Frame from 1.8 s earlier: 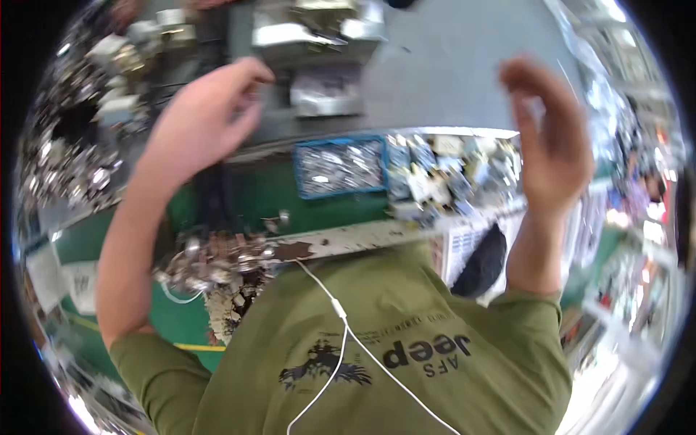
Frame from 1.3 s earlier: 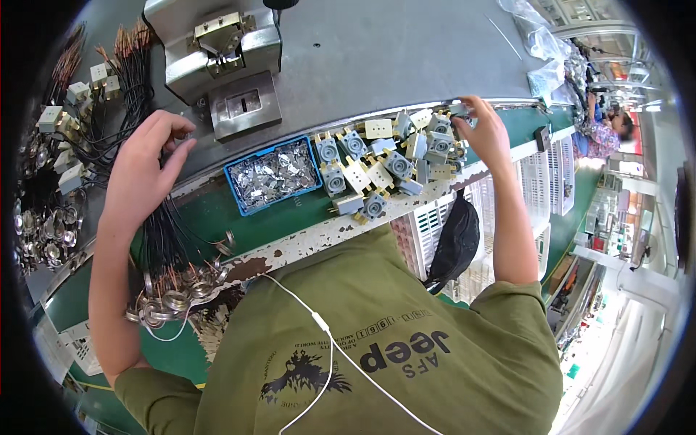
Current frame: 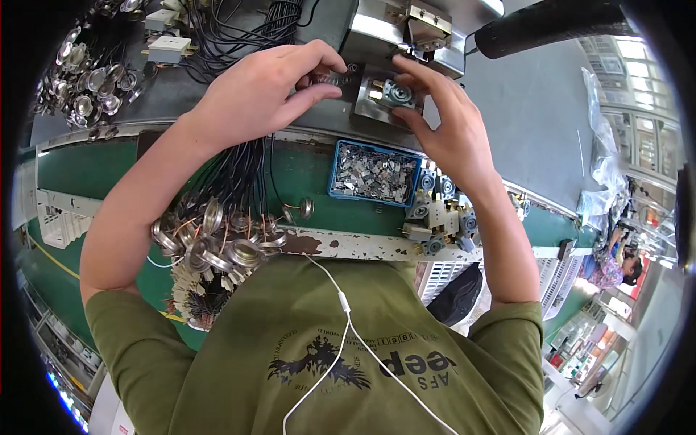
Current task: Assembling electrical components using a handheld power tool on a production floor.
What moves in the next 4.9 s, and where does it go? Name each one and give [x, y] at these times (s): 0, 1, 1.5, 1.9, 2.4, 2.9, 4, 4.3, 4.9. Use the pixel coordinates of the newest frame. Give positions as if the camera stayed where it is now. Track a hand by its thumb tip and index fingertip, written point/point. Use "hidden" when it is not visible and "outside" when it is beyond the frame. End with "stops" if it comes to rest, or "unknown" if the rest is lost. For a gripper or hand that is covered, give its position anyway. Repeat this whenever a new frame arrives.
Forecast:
round metal capsule with black lead: hidden hidden [268, 215] [267, 216] [321, 217] [319, 214] [389, 161] [382, 173] [433, 145]
left hand: [325, 95]/[331, 71] [295, 54]/[303, 28] [252, 62]/[254, 50] [218, 45]/[232, 36] [245, 94]/[260, 74] [250, 185]/[260, 172] [383, 97]/[385, 81] [377, 99]/[381, 89] [341, 123]/[364, 109]
right hand: [399, 114]/[394, 62] [396, 105]/[401, 83] [276, 112]/[279, 94] [260, 86]/[267, 105] [299, 127]/[290, 104] [309, 130]/[295, 104] [405, 176]/[392, 142] [399, 186]/[390, 155] [425, 155]/[421, 137]

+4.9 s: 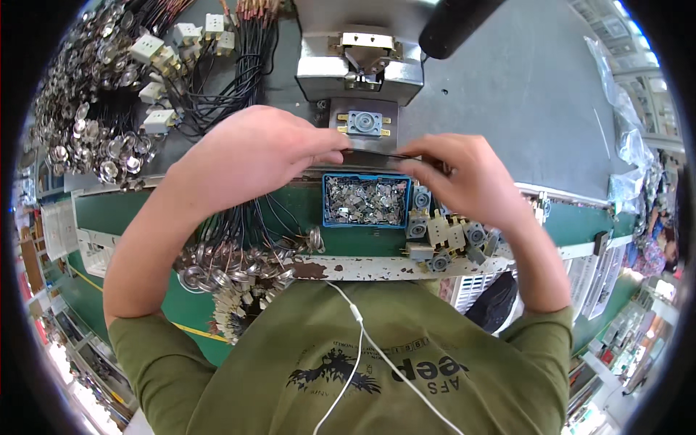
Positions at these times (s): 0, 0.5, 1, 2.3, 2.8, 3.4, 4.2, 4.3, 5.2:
black electric screwdriver: [457, 24] [457, 24] [457, 24] [457, 24] [457, 24] [514, 20] outside outside [510, 29]
round metal capsule with black lead: [419, 160] [432, 150] [446, 124] [379, 163] [382, 133] [365, 120] stops
left hand: [315, 159]/[335, 141] [319, 151]/[337, 135] [369, 177]/[374, 175] [354, 178]/[338, 151] [350, 154]/[376, 113] [350, 131]/[363, 106] stops
right hand: [406, 173]/[399, 156] [425, 158]/[401, 131] [455, 142]/[434, 97] [386, 177]/[367, 148] [410, 150]/[411, 92] unknown

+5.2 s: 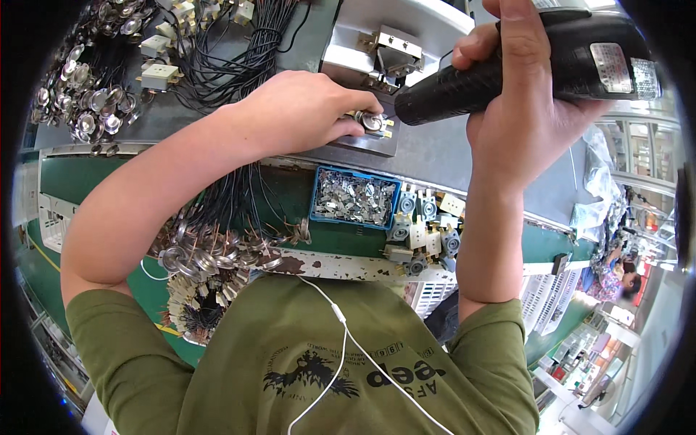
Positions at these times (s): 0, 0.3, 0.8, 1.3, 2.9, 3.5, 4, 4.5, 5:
black electric screwdriver: [527, 71] [523, 69] [520, 75] [521, 83] [521, 97] [524, 84] [511, 68] [498, 75] [549, 119]
left hand: [354, 132]/[366, 113] [354, 132]/[367, 113] [358, 133]/[365, 112] [357, 133]/[364, 112] [365, 132]/[366, 118] [356, 132]/[366, 113] [353, 130]/[363, 110] [353, 133]/[366, 113] [344, 210]/[342, 207]
right hand: [492, 4]/[513, 9] outside/[503, 8] [497, 5]/[502, 16] [519, 31]/[539, 24] [579, 53]/[541, 25] [517, 26]/[512, 26] [442, 13]/[466, 15] [440, 28]/[467, 7] [644, 90]/[609, 47]

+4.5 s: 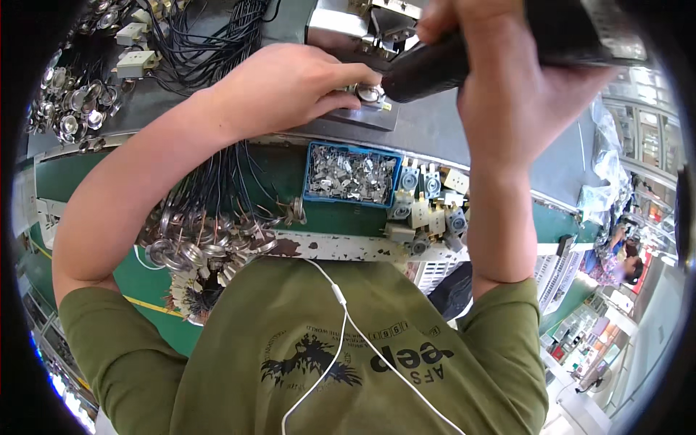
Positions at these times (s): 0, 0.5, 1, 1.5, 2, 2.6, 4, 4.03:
black electric screwdriver: [511, 40] [568, 95] [560, 25] outside outside [498, 26] [541, 50] [551, 53]
left hand: [347, 103]/[362, 81] [340, 186]/[337, 182] [354, 184]/[362, 174] [347, 187]/[352, 178] [348, 86]/[340, 78] [338, 100]/[336, 91] [353, 109]/[356, 86] [358, 112]/[367, 87]

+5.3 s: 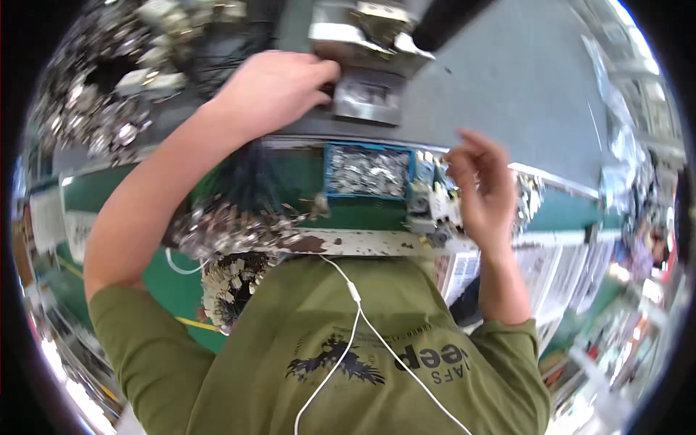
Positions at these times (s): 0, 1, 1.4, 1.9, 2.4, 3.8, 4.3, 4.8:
gray and cream thermostat switch body: hidden hidden [494, 172] [463, 166] [470, 145] [374, 91] stops
left hand: [319, 98]/[319, 81] [296, 97]/[306, 80] [282, 85]/[289, 69] [282, 97]/[290, 79] [277, 78]/[289, 58] [270, 88]/[283, 69] [258, 91]/[273, 66] [255, 98]/[264, 80]
right hand: [456, 161]/[458, 130] [338, 94]/[339, 66] [503, 188]/[504, 163] [475, 181]/[461, 158] [482, 154]/[478, 125] [402, 106]/[358, 74] [390, 111]/[363, 90] [296, 185]/[301, 167]

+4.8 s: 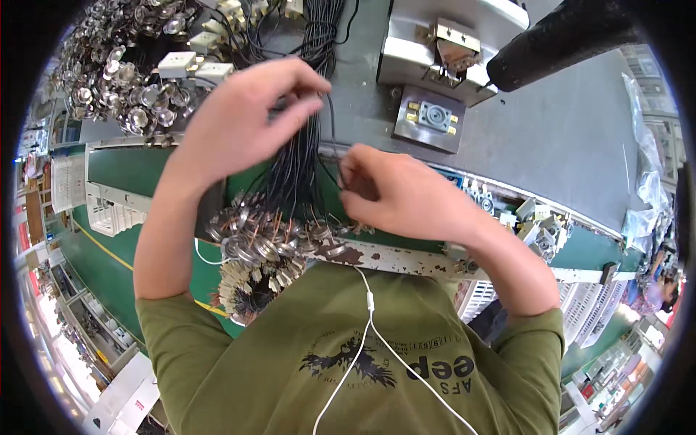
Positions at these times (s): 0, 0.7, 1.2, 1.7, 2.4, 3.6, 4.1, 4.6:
round metal capsule with black lead: [357, 213] [460, 162] [464, 205] [486, 183] [467, 140] [454, 149] [434, 168] [446, 111]
left hand: [310, 107]/[320, 88] [370, 99]/[380, 84] [420, 116]/[424, 108] [431, 151]/[429, 130] [391, 128]/[396, 112] [378, 149]/[390, 139] [409, 171]/[399, 147] [422, 130]/[437, 103]
right hand: [343, 200]/[348, 182] [467, 173]/[444, 142] [439, 211]/[442, 168] [469, 195]/[483, 155] [474, 134]/[457, 111] [445, 169]/[436, 143] [431, 178]/[421, 156] [494, 137]/[509, 89]

